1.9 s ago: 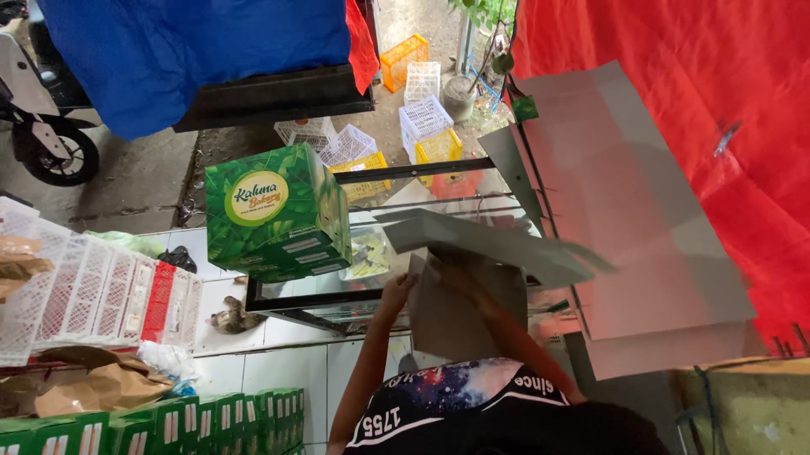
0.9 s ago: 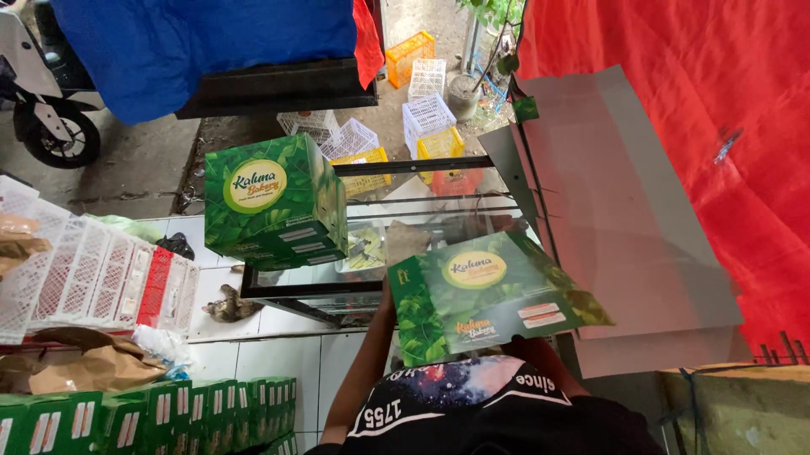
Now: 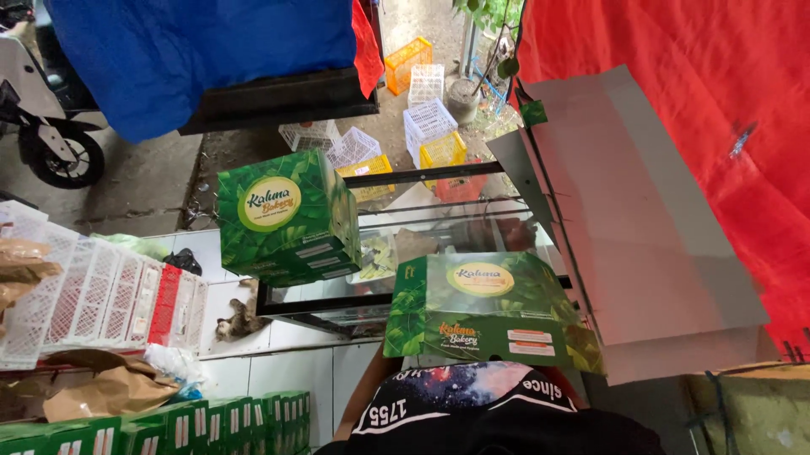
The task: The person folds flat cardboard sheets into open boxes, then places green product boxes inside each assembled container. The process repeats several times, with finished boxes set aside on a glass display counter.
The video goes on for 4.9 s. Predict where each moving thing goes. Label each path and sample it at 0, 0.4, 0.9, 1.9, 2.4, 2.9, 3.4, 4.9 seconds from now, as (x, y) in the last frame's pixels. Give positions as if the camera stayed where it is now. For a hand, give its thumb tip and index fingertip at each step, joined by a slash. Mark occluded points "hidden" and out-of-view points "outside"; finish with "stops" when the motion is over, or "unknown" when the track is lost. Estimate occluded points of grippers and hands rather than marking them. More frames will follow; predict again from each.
green Kaluna Bakery cardboard box: (483, 303) (479, 300) (475, 279) (425, 292) (417, 297) (408, 303) (413, 317) (497, 254)
left hand: (405, 269)/(412, 265) (414, 258)/(415, 247) (444, 261)/(438, 238) (468, 308)/(469, 296) (471, 317)/(470, 298) (459, 316)/(471, 301) (447, 297)/(441, 280) (432, 291)/(443, 280)
right hand: (512, 317)/(520, 301) (528, 277)/(543, 258) (549, 261)/(552, 252) (492, 303)/(497, 300) (490, 310)/(494, 303) (491, 319)/(493, 311) (480, 348)/(508, 334) (533, 277)/(528, 270)

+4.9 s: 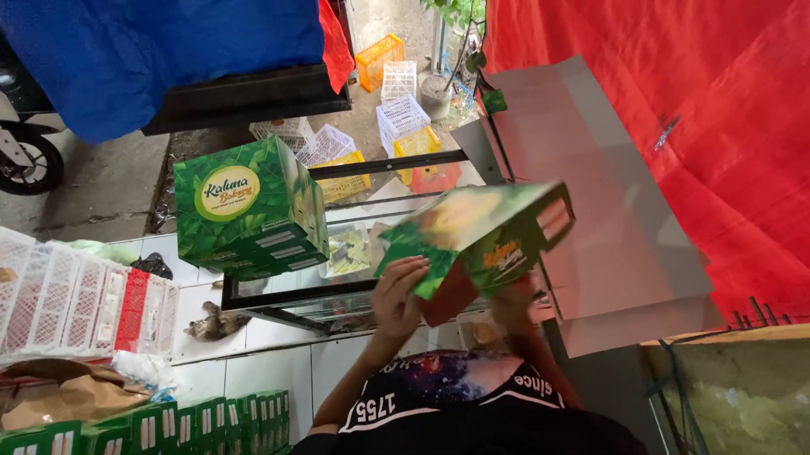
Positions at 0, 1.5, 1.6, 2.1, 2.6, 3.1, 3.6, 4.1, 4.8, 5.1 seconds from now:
green Kaluna Bakery cardboard box: (475, 240) (420, 235) (411, 225) (429, 229) (424, 227) (432, 264) (425, 257) (426, 262) (428, 262) (418, 256)
left hand: (414, 281)/(423, 268) (370, 226)/(361, 238) (361, 224)/(348, 226) (366, 237)/(361, 211) (371, 230)/(369, 219) (372, 251)/(368, 223) (364, 255)/(361, 240) (392, 263)/(371, 245) (455, 304)/(467, 276) (440, 307)/(448, 269)
right hand: (512, 260)/(506, 254) (445, 291)/(440, 285) (461, 280)/(456, 267) (466, 217)/(465, 201) (462, 223)/(458, 200) (486, 233)/(477, 233) (454, 250)/(475, 219) (460, 239)/(468, 227) (461, 242)/(475, 220) (472, 320)/(474, 265)

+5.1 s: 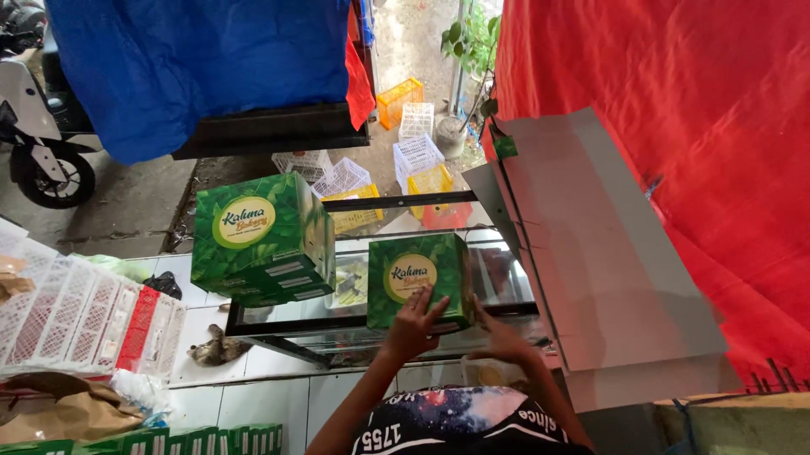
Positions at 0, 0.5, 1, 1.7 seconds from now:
left hand: (436, 333)/(446, 295) (435, 334)/(445, 295) (439, 309)/(452, 290) (418, 330)/(384, 298)
right hand: (467, 349)/(472, 293) (459, 319)/(462, 296) (468, 314)/(466, 301) (454, 297)/(460, 286)

